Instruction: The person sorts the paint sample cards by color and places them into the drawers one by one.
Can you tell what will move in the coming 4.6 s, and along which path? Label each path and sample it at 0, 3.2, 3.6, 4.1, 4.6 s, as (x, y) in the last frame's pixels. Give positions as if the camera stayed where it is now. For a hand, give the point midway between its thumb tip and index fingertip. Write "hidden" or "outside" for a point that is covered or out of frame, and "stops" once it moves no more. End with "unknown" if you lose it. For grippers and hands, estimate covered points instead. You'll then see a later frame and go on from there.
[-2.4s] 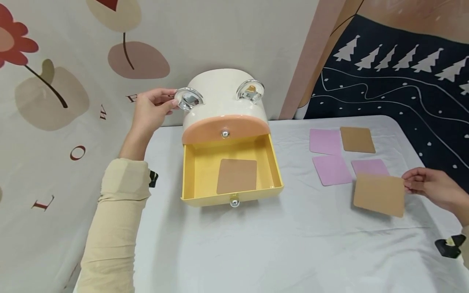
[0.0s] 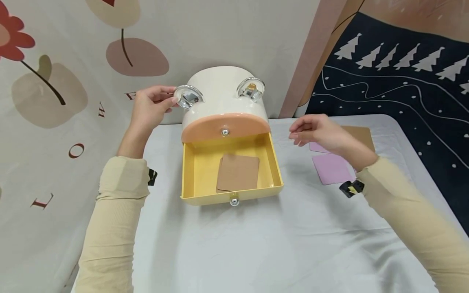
right hand: (285, 135) (361, 146) (359, 148) stops

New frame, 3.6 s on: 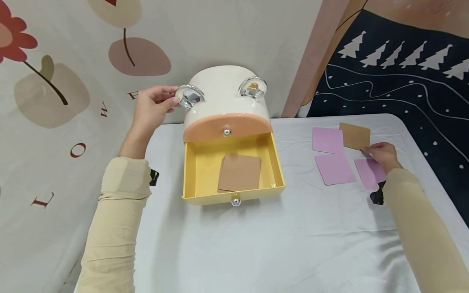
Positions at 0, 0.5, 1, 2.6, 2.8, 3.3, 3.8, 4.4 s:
brown paint sample card: (355, 137) (355, 136) (355, 136) (365, 123) (349, 132) (287, 145) (248, 163) (243, 171)
right hand: (363, 148) (358, 150) (361, 148) (384, 129) (371, 126) (305, 127) (261, 141) (281, 138)

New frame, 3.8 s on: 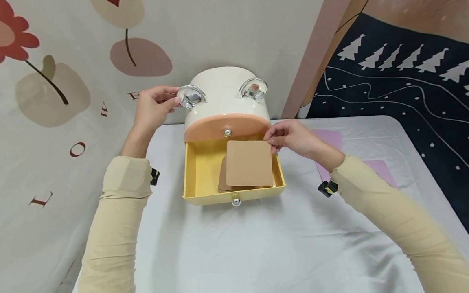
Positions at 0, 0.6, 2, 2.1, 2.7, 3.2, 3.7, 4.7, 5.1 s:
yellow drawer: (232, 170) (232, 170) (232, 170) (233, 169) (231, 166) (229, 149) stops
right hand: (261, 141) (281, 138) (250, 211) (246, 210) (237, 200) (230, 160) (242, 150) (228, 166) (227, 166)

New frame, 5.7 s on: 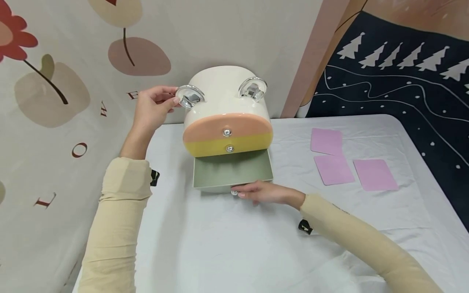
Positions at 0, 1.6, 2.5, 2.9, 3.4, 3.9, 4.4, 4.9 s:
pink paint sample card: (375, 174) (375, 174) (375, 174) (375, 174) (375, 174) (375, 179) (381, 164) (335, 157)
right hand: (229, 193) (285, 175) (377, 161) (377, 163) (375, 166) (380, 171) (396, 156) (348, 145)

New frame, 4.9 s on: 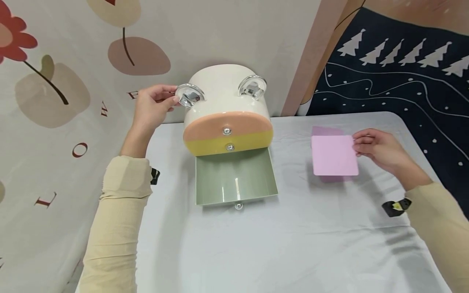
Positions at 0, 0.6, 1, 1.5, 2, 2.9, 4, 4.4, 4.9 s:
pink paint sample card: (335, 155) (270, 168) (248, 174) (239, 181) stops
pink paint sample card: (333, 178) (333, 178) (333, 178) (333, 178) (333, 178) (333, 167) (331, 174) (333, 168) (306, 158)
right hand: (348, 143) (282, 153) (258, 159) (256, 160) (299, 148) (336, 156) (343, 162) (345, 153) (318, 141)

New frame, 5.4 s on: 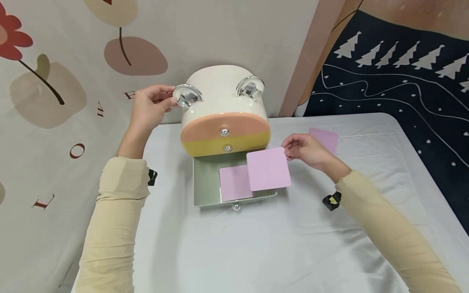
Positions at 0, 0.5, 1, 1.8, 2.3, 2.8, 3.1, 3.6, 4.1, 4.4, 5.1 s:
pink paint sample card: (268, 168) (242, 178) (235, 182) stops
pink paint sample card: (325, 140) (325, 140) (325, 140) (325, 140) (325, 140) (323, 142) (323, 141) (316, 145) (314, 148) (315, 147) (298, 154)
right hand: (279, 150) (251, 160) (258, 157) (316, 145) (330, 143) (331, 138) (329, 138) (324, 142) (327, 145) (331, 141) (312, 140)

